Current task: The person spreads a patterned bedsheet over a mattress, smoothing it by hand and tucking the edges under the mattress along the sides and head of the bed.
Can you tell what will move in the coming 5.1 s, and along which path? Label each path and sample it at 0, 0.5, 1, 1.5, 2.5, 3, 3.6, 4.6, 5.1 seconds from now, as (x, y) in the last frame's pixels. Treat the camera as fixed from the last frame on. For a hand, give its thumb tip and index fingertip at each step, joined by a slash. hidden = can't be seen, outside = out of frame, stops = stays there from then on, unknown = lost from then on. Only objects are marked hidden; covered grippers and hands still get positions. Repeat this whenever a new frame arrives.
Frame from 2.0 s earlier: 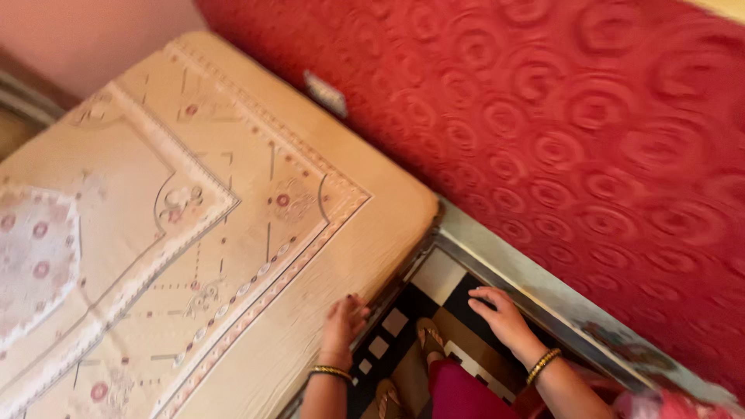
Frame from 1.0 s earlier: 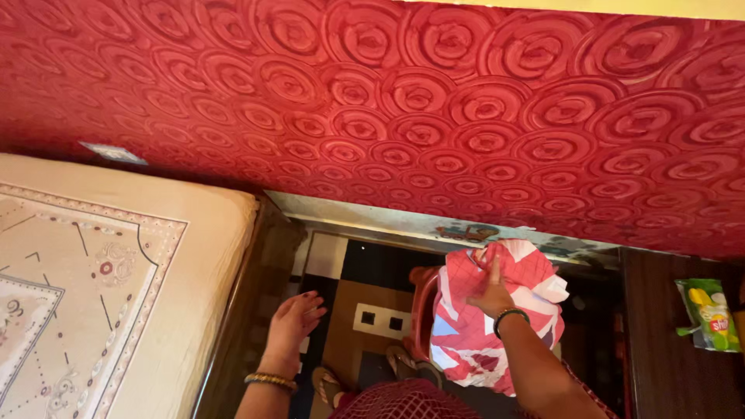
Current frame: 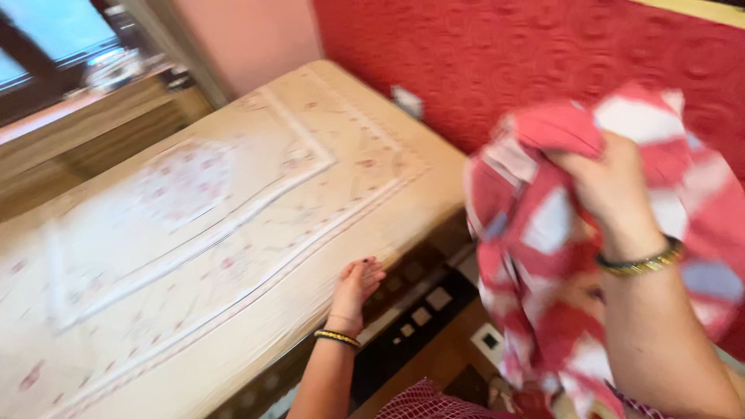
pink triangle-patterned bedsheet: (582, 244) (174, 235) (238, 224) (239, 205) (166, 222) (185, 234) (152, 216) (86, 167) (75, 171)
left hand: (366, 262)/(375, 260) (172, 381)/(180, 368) (168, 349)/(175, 342) (154, 295)/(162, 294) (5, 355)/outside (100, 341)/(104, 343) (140, 286)/(130, 292) (58, 233)/(47, 213) (46, 261)/(27, 247)
right hand: (550, 149)/(548, 131) (228, 354)/(216, 337) (264, 276)/(262, 273) (250, 252)/(252, 235) (221, 243)/(223, 231) (264, 243)/(263, 235) (162, 257)/(170, 267) (69, 239)/(80, 243) (107, 212)/(115, 214)

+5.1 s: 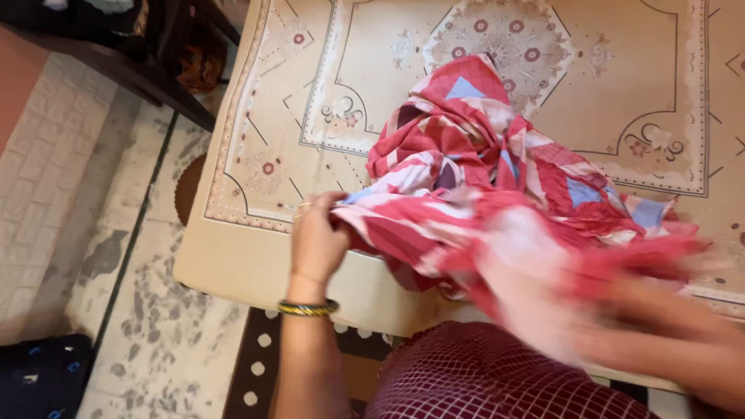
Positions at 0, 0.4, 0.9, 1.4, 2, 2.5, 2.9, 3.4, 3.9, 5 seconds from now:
pink triangle-patterned bedsheet: (489, 198) (493, 201) (443, 194) (417, 211) (442, 203) (428, 212) (426, 219) (369, 213) (437, 236) (419, 205)
left hand: (356, 226)/(349, 196) (374, 252)/(383, 231) (168, 254)/(176, 218) (127, 261)/(136, 234) (316, 231)/(303, 228) (290, 179)/(304, 171) (144, 201)/(170, 197) (36, 292)/(56, 265) (273, 195)/(294, 169) (215, 189)/(218, 173)
right hand: (490, 295)/(485, 283) (443, 267)/(416, 246) (384, 245)/(363, 199) (354, 179)/(358, 176) (314, 152)/(319, 153) (341, 167)/(335, 122) (337, 188)/(345, 159) (389, 69)/(389, 82) (283, 165)/(280, 162) (623, 119)/(604, 126)

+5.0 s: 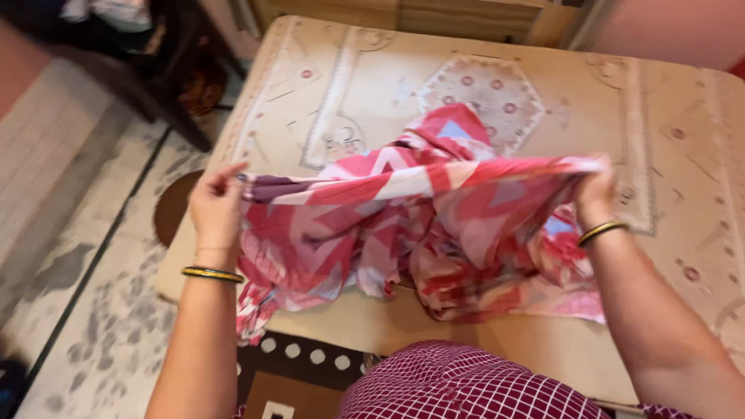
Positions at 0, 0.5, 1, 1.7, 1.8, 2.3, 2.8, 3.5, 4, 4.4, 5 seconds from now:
pink triangle-patterned bedsheet: (425, 215) (482, 221) (485, 227) (477, 217) (476, 219) (488, 213) (525, 24) (520, 51) (511, 115) (524, 88) (537, 86)
left hand: (236, 179)/(241, 164) (378, 205)/(369, 186) (356, 224)/(346, 203) (382, 224)/(365, 197) (387, 237)/(365, 201) (373, 218)/(369, 221) outside (375, 90)/(379, 71) (357, 182)/(354, 175) (386, 19)/outside (376, 129)/(354, 92)
right hand: (597, 158)/(581, 163) outside (618, 275)/(621, 264) (554, 255)/(571, 236) (545, 264)/(564, 231) (551, 240)/(551, 231) outside (684, 138)/(684, 127) (652, 249)/(659, 242) (724, 106)/(700, 105) outside

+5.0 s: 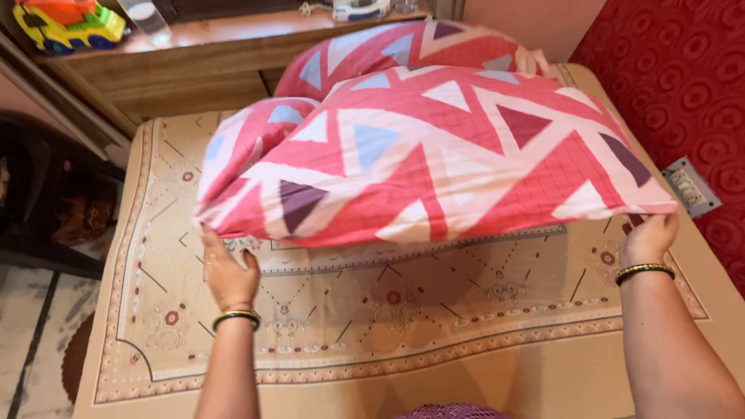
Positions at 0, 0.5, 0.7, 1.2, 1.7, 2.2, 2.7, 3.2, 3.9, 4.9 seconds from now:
pink triangle-patterned bedsheet: (419, 140) (427, 171) (430, 176) (422, 193) (422, 226) (403, 284) (386, 346) (386, 360) (377, 350) (416, 280)
left hand: (247, 252)/(200, 223) (314, 270)/(322, 265) (297, 285)/(306, 278) (171, 303)/(183, 283) (171, 371)/(163, 371) outside outside outside outside (419, 406)/(401, 378)
right hand: (664, 198)/(654, 193) (579, 253)/(562, 243) (585, 267)/(580, 263) (600, 288)/(595, 283) (570, 353)/(579, 350) outside/(546, 390) outside outside outside outside/(609, 418)

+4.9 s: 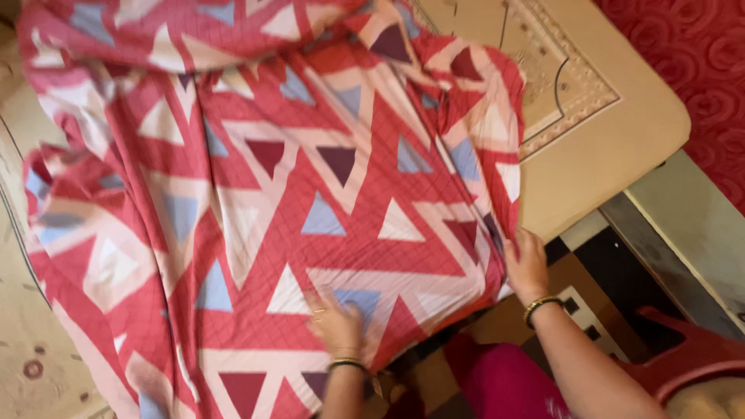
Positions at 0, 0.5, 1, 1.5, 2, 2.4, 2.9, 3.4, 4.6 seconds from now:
pink triangle-patterned bedsheet: (274, 192) (269, 92) (273, 24) outside outside outside outside outside outside
left hand: (348, 306)/(321, 289) (454, 218)/(422, 193) (434, 173)/(401, 153) (449, 102)/(422, 71) (414, 88)/(386, 62) (477, 38)/(464, 0) (514, 67)/(515, 42) outside outside
right hand: (507, 241)/(519, 226) (502, 147)/(491, 150) (502, 68)/(502, 77) (484, 66)/(471, 66) (602, 43)/(623, 29) (708, 89)/(718, 84) (649, 64)/(657, 36) outside outside

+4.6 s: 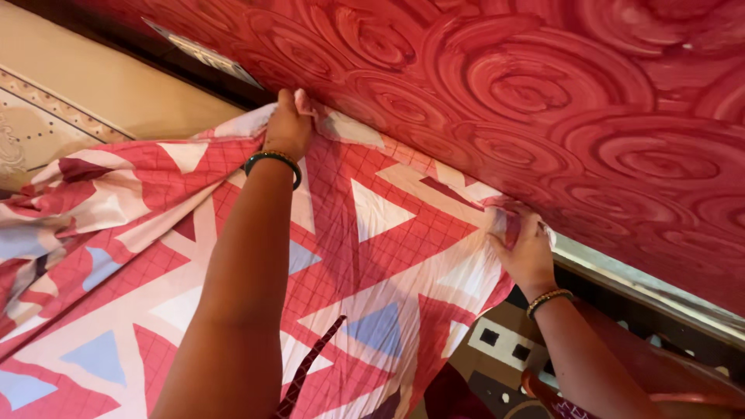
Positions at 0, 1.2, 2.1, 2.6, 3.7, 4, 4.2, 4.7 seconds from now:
pink triangle-patterned bedsheet: (279, 268) outside (149, 282) (149, 282) outside outside outside outside
left hand: (302, 93)/(293, 101) outside outside outside outside outside outside outside
right hand: (488, 235)/(515, 206) (383, 234)/(391, 200) outside outside outside outside outside outside

